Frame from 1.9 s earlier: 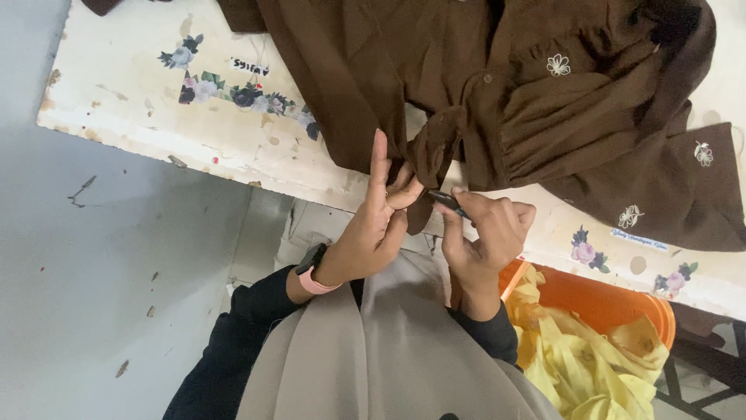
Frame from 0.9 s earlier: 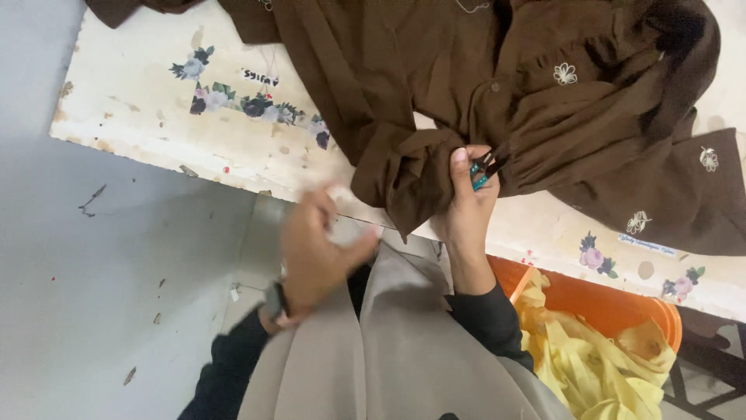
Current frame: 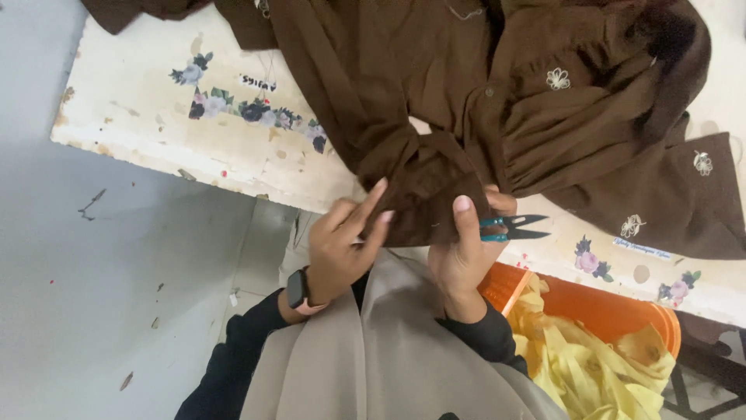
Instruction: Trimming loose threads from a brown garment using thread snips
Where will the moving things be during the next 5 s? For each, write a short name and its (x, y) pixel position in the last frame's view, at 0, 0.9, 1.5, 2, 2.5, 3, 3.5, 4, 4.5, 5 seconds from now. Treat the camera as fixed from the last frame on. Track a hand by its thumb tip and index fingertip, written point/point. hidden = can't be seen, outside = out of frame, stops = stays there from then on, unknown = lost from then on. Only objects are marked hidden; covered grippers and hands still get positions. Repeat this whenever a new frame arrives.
brown embroidered shirt: (484, 93) (481, 95) (482, 94) (489, 93) (490, 102) (486, 100) (483, 110) stops
teal and black thread snips: (508, 229) (413, 264) (409, 271) (394, 264) (392, 295) (503, 208) (517, 232) (508, 242) (493, 235) (492, 236)
left hand: (382, 210)/(385, 184) (389, 223)/(388, 205) (392, 229)/(362, 200) (391, 238)/(399, 208) (390, 253)/(389, 240) (278, 190)/(259, 157) (482, 206)/(488, 182) (450, 204)/(459, 180) (450, 209)/(459, 188) (444, 212)/(448, 192)
right hand: (459, 199)/(483, 205) (397, 216)/(395, 216) (410, 243)/(396, 224) (403, 240)/(395, 223) (398, 266)/(385, 250) (504, 195)/(515, 194) (500, 214)/(500, 215) (489, 234)/(511, 224) (475, 225)/(485, 221) (472, 228)/(491, 220)

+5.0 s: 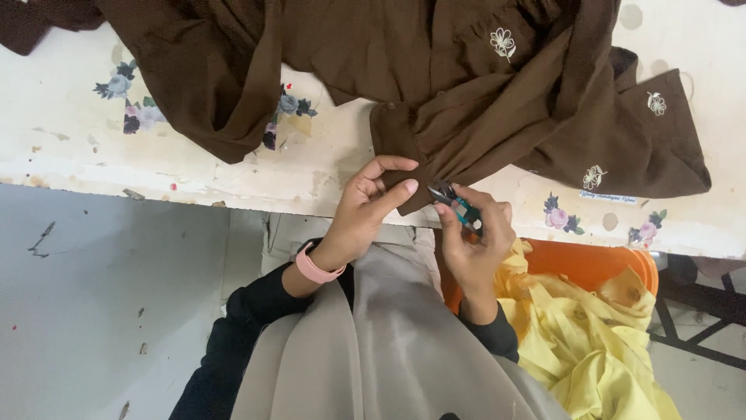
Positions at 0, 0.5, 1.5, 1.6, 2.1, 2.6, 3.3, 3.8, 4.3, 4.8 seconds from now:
brown embroidered shirt: (431, 76) (433, 77) (437, 58) (437, 58) (438, 58) (441, 56) (428, 71) stops
teal and black thread snips: (458, 207) (454, 208) (445, 197) (449, 193) (443, 187) (449, 196) (434, 204) (437, 211) (433, 229) (410, 247)
left hand: (407, 190)/(409, 169) (415, 196)/(401, 154) (406, 176)/(408, 141) (410, 172)/(415, 139) (404, 182)/(412, 154) (412, 185)/(428, 174) (390, 197)/(401, 168) (392, 201)/(403, 171) (373, 173)/(381, 140) (387, 191)/(395, 158)
right hand: (438, 201)/(455, 191) (426, 205)/(451, 193) (420, 193)/(441, 174) (425, 192)/(444, 174) (421, 185)/(435, 173) (412, 180)/(417, 173) (410, 194)/(422, 187) (415, 197)/(427, 195) (397, 223)/(428, 198) (401, 223)/(391, 220)

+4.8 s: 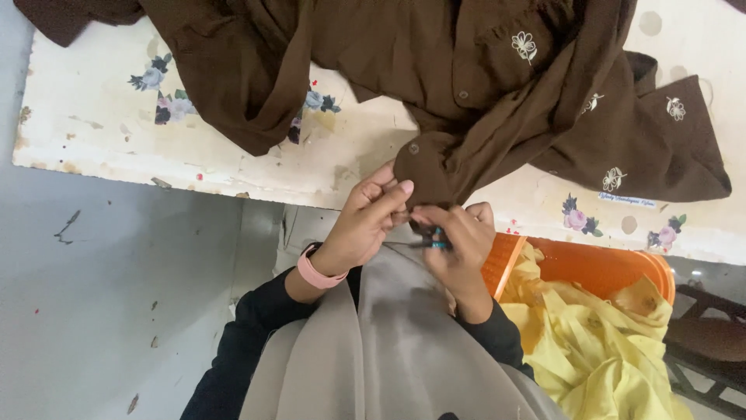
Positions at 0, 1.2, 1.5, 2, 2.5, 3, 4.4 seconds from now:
teal and black thread snips: (430, 240) (471, 213) (472, 214) (473, 213) (476, 214) (465, 213) (517, 216)
left hand: (409, 186)/(416, 155) (435, 208)/(447, 180) (436, 211)/(449, 184) (439, 214)/(448, 184) (421, 187)/(426, 183) (422, 200)/(429, 203) (430, 226)/(429, 231)
right hand: (422, 216)/(412, 213) (446, 207)/(464, 193) (451, 204)/(471, 193) (451, 201)/(469, 197) (454, 200)/(471, 197) (437, 209)/(458, 199) (483, 202)/(473, 215)

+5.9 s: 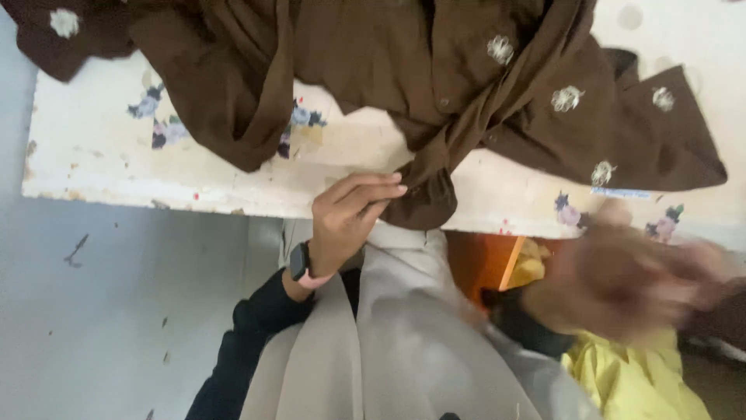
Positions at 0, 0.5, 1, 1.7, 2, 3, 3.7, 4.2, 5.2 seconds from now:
teal and black thread snips: hidden (460, 227) (453, 208) (456, 215) (456, 221) (467, 214) (449, 216) (471, 223) (466, 216)
left hand: (394, 193)/(401, 191) (402, 202)/(412, 204) (392, 201)/(399, 206) (406, 208)/(400, 223) (405, 213)/(397, 228) (437, 293)/(433, 275) (419, 216)/(426, 198) (417, 217)/(422, 200) (425, 223)/(426, 205)
right hand: (646, 242)/(657, 258) (429, 200)/(425, 201) (430, 209)/(446, 186) (431, 216)/(443, 198) (432, 224)/(440, 207) (441, 213)/(451, 219) (465, 213)/(461, 205) (450, 227)/(468, 210) (452, 212)/(469, 204)

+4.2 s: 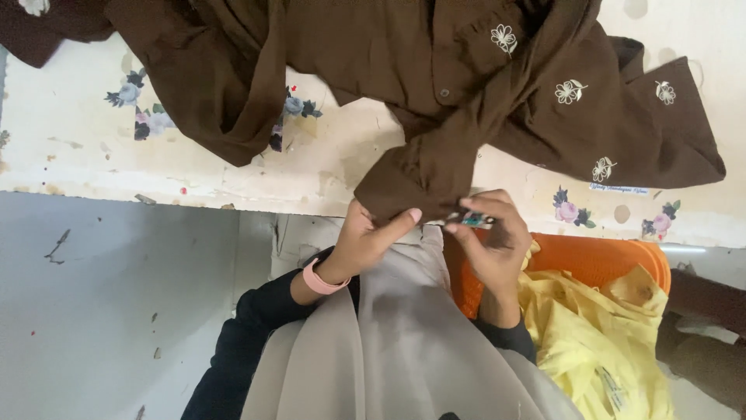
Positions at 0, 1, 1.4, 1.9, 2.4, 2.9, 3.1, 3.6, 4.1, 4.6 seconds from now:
teal and black thread snips: (470, 219) (465, 213) (460, 212) (440, 228) (576, 231) (426, 229) (423, 230) (468, 233) (468, 206) (454, 208)
left hand: (414, 212)/(420, 196) (422, 219)/(424, 201) (425, 224)/(429, 213) (431, 215)/(441, 202) (408, 211)/(387, 222) (398, 219)/(412, 205) (406, 220)/(424, 210) (403, 205)/(416, 198) (394, 190)/(402, 175) (404, 206)/(413, 187)
right hand: (448, 223)/(467, 206) (451, 209)/(469, 201) (449, 208)/(462, 201) (420, 208)/(436, 188) (562, 188)/(564, 186) (417, 195)/(418, 191) (419, 201)/(418, 196) (434, 225)/(433, 224) (447, 209)/(470, 192) (432, 207)/(455, 195)

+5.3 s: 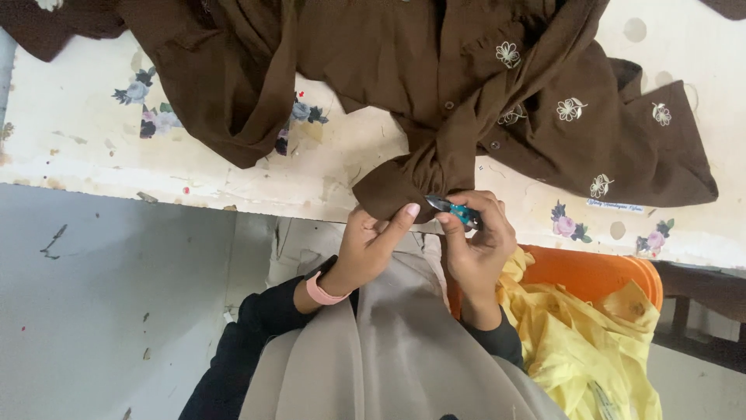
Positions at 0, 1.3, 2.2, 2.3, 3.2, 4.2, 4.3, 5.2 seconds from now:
teal and black thread snips: (456, 211) (459, 250) (552, 257) (551, 259) (512, 252) (497, 243) (507, 244) (489, 269)
left hand: (413, 209)/(425, 196) (397, 208)/(396, 236) (391, 211)/(398, 208) (392, 212)/(397, 210) (423, 230)/(430, 208) (427, 196)/(428, 200) (423, 212)/(422, 209) (408, 231)/(417, 229)
right hand: (439, 207)/(450, 200) (445, 214)/(447, 215) (537, 225)/(509, 232) (539, 228)/(512, 233) (493, 226)/(484, 225) (469, 217)/(469, 220) (475, 217)/(483, 215) (476, 238)/(473, 232)

